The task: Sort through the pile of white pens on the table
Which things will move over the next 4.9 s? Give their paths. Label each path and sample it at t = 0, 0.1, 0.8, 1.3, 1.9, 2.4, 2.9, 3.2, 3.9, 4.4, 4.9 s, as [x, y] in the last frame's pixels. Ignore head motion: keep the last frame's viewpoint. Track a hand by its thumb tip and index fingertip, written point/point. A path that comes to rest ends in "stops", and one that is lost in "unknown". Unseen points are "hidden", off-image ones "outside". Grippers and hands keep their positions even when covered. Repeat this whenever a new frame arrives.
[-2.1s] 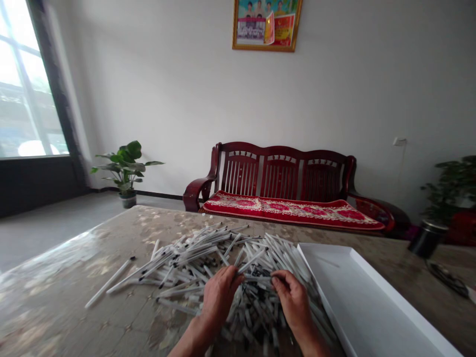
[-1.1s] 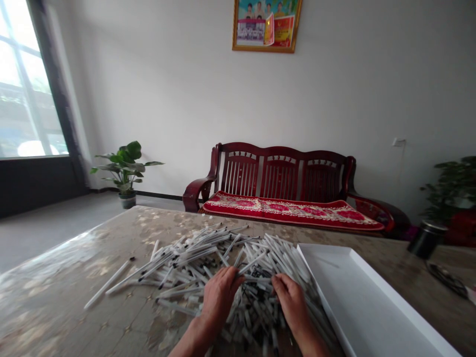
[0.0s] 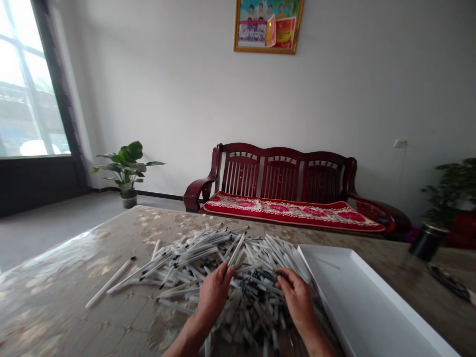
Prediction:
white pen: [235, 254] [236, 254] [239, 256] [236, 255] [240, 259] [240, 269] [262, 281] [261, 279] [260, 277] [260, 278] [245, 273]
left hand: [231, 267]/[231, 278] [231, 268]/[231, 278] [233, 269]/[233, 279] [232, 266]/[232, 274] [238, 271]/[238, 278] [238, 272]/[240, 278] [246, 281]/[248, 284] [244, 280]/[245, 283] [242, 278]/[241, 287] [243, 278]/[243, 287] [240, 274]/[239, 282]
right hand: [278, 275]/[273, 272] [275, 277]/[272, 272] [286, 270]/[282, 273] [313, 266]/[312, 265] [286, 275]/[280, 273] [300, 270]/[297, 267] unknown

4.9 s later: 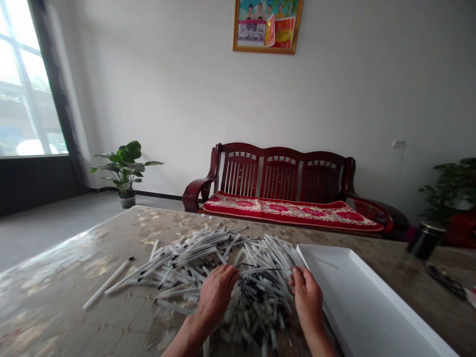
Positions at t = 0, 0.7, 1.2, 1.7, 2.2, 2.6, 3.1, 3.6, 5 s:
white pen: [244, 273] [243, 268] [262, 281] [304, 261] hidden hidden hidden hidden hidden
white pen: hidden hidden hidden hidden hidden [232, 265] [242, 275] [252, 290] [254, 289]
left hand: [238, 274]/[238, 282] [237, 271]/[239, 274] [244, 282]/[245, 287] [220, 267]/[226, 263] [216, 282]/[232, 269] [219, 275]/[226, 276] [241, 278]/[246, 275] [254, 292]/[250, 293] [253, 289]/[250, 290]
right hand: [291, 269]/[287, 272] [285, 273]/[281, 268] [278, 273]/[276, 275] [308, 272]/[308, 264] [301, 274]/[296, 265] [294, 274]/[288, 269] [278, 277]/[273, 276] [262, 284]/[262, 301] [263, 283]/[259, 289]

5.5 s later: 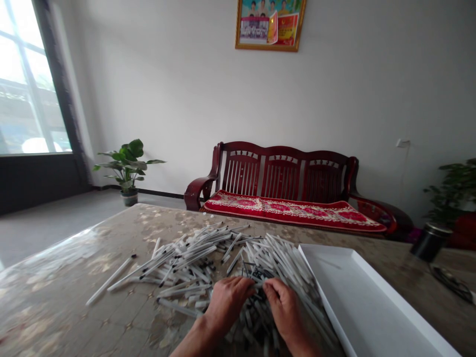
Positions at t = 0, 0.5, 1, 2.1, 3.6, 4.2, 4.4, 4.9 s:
white pen: [257, 286] [257, 284] [260, 281] [243, 268] [231, 261] hidden hidden hidden
left hand: [254, 287]/[251, 289] [255, 287]/[251, 290] [251, 282]/[249, 285] [239, 270]/[240, 271] [225, 257]/[222, 255] [235, 263]/[229, 246] [234, 272]/[235, 254] [290, 303]/[298, 265]
right hand: [264, 282]/[260, 290] [264, 282]/[261, 289] [271, 281]/[266, 274] [291, 273]/[288, 273] [284, 274]/[281, 265] [302, 276]/[302, 262] [316, 289]/[318, 278] [339, 311]/[323, 296]

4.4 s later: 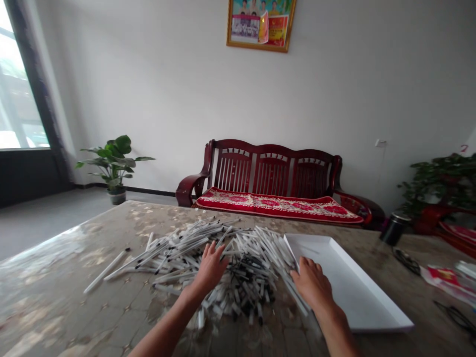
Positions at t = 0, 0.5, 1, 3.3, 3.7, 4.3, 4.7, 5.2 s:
white rectangular tray: [339, 280] [339, 277] [326, 254] [335, 269] stops
white pen: hidden hidden hidden hidden hidden hidden [210, 260] [230, 271]
left hand: [225, 261]/[226, 246] [274, 284]/[283, 252] [292, 281]/[299, 265] [263, 299]/[265, 302] [210, 259]/[218, 258] [215, 250]/[221, 248] [218, 256]/[217, 255] [235, 275]/[233, 270]
right hand: [296, 271]/[299, 262] [315, 289]/[303, 278] [316, 272]/[302, 262] [269, 242]/[262, 245] unknown

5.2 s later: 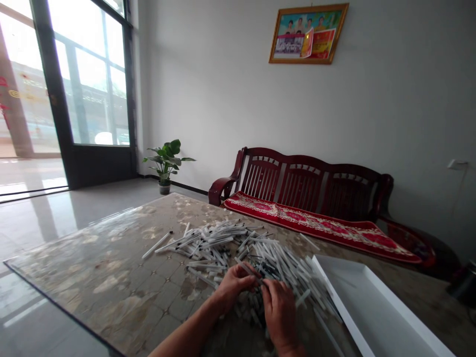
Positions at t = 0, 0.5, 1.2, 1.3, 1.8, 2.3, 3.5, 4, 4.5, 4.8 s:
white pen: [251, 273] [211, 249] [234, 256] [238, 254] [240, 252] [236, 246] [244, 240] hidden hidden hidden
thin black-tipped pen refill: [262, 281] [299, 277] [273, 279] [274, 280] hidden hidden hidden hidden hidden hidden
left hand: [257, 277]/[255, 272] [214, 249]/[217, 247] [233, 259]/[233, 260] [241, 254]/[239, 257] [246, 248]/[242, 249] [239, 245]/[238, 245] [245, 245]/[244, 248] [218, 252]/[221, 253] [209, 262]/[214, 260] [227, 259]/[229, 258]
right hand: [259, 289]/[262, 278] [300, 280]/[301, 276] [281, 287]/[278, 284] [282, 287]/[278, 284] [243, 322]/[246, 308] [261, 310]/[251, 301] [284, 279]/[286, 266] [278, 281]/[276, 271] [278, 281]/[272, 277] [276, 282]/[271, 276]

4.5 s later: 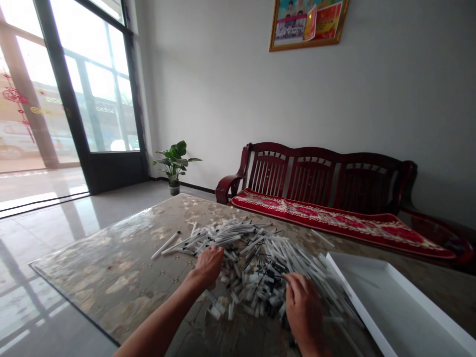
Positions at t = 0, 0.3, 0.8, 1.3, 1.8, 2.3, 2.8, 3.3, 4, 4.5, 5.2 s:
white pen: hidden hidden hidden [242, 256] [275, 275] [278, 274] [278, 273] [278, 275] [278, 275] [255, 257] [256, 249]
left hand: [217, 261]/[222, 259] [234, 258]/[237, 257] [248, 246]/[252, 239] [235, 269]/[240, 269] [275, 278]/[276, 278] [276, 274]/[274, 276] [273, 275]/[273, 276] [273, 276]/[273, 277] [274, 274]/[273, 276] [256, 257]/[257, 258] [261, 257]/[258, 263]
right hand: [288, 281]/[282, 277] [287, 282]/[281, 275] [289, 281]/[282, 274] [287, 281]/[279, 277] [289, 278]/[284, 282] [289, 275]/[285, 273] [288, 275]/[285, 271] [287, 275]/[285, 275] [287, 276]/[284, 274] [309, 274]/[307, 274] [301, 273]/[297, 267]

